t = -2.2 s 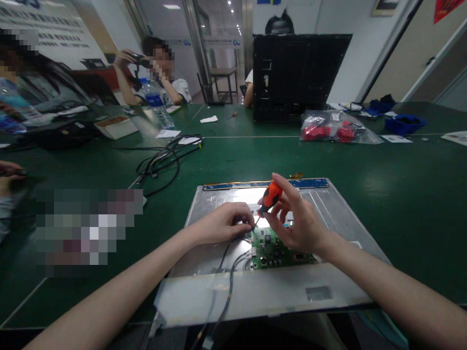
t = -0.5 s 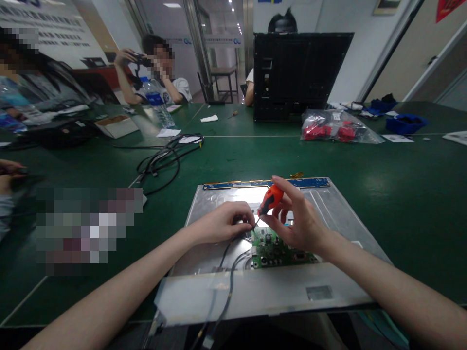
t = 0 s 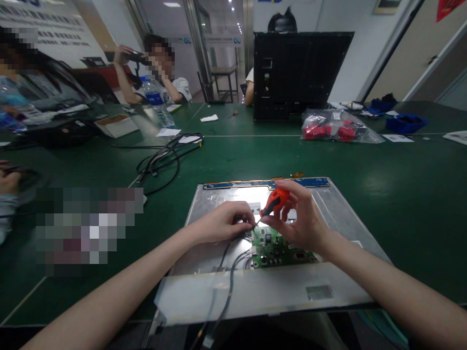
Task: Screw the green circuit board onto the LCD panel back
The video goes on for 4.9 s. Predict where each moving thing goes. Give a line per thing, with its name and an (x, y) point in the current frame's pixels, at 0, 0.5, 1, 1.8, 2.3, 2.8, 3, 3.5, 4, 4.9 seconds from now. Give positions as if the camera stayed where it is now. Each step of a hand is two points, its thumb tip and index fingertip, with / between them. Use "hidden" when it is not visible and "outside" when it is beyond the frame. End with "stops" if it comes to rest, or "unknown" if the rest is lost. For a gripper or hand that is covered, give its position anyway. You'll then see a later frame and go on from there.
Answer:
right hand: (263, 218)/(272, 185) (267, 214)/(269, 184) (271, 214)/(274, 174) (269, 217)/(271, 184) (267, 215)/(270, 174) (268, 216)/(271, 184) (266, 213)/(267, 181) (269, 214)/(273, 176) stops

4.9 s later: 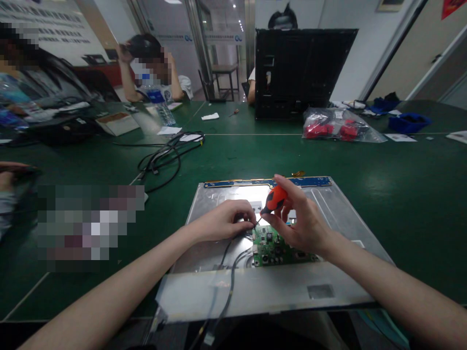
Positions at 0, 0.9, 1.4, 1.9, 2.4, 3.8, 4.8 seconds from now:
right hand: (267, 213)/(272, 176) (268, 211)/(274, 171) (266, 212)/(275, 172) (270, 211)/(284, 168) (269, 211)/(274, 177) (272, 211)/(279, 169) (268, 211)/(276, 170)

